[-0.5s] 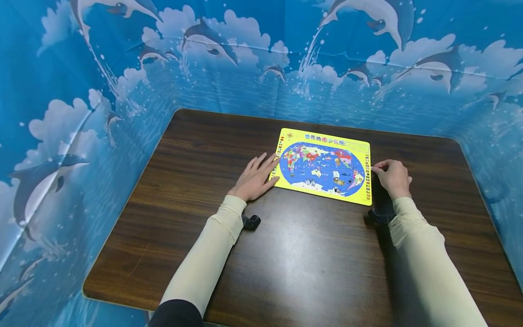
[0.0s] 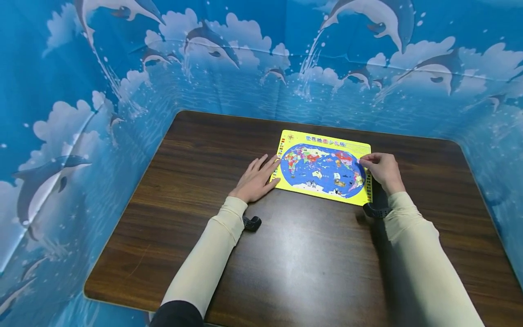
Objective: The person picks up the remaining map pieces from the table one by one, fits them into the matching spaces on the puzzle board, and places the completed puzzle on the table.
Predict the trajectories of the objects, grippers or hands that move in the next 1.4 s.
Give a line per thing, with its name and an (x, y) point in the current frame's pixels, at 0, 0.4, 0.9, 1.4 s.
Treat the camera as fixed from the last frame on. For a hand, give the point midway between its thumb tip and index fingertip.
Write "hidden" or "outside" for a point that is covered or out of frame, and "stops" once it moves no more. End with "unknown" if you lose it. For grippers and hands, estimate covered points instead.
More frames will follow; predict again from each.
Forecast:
small map puzzle piece: (360, 161) (336, 155) stops
right hand: (355, 160) (334, 154) stops

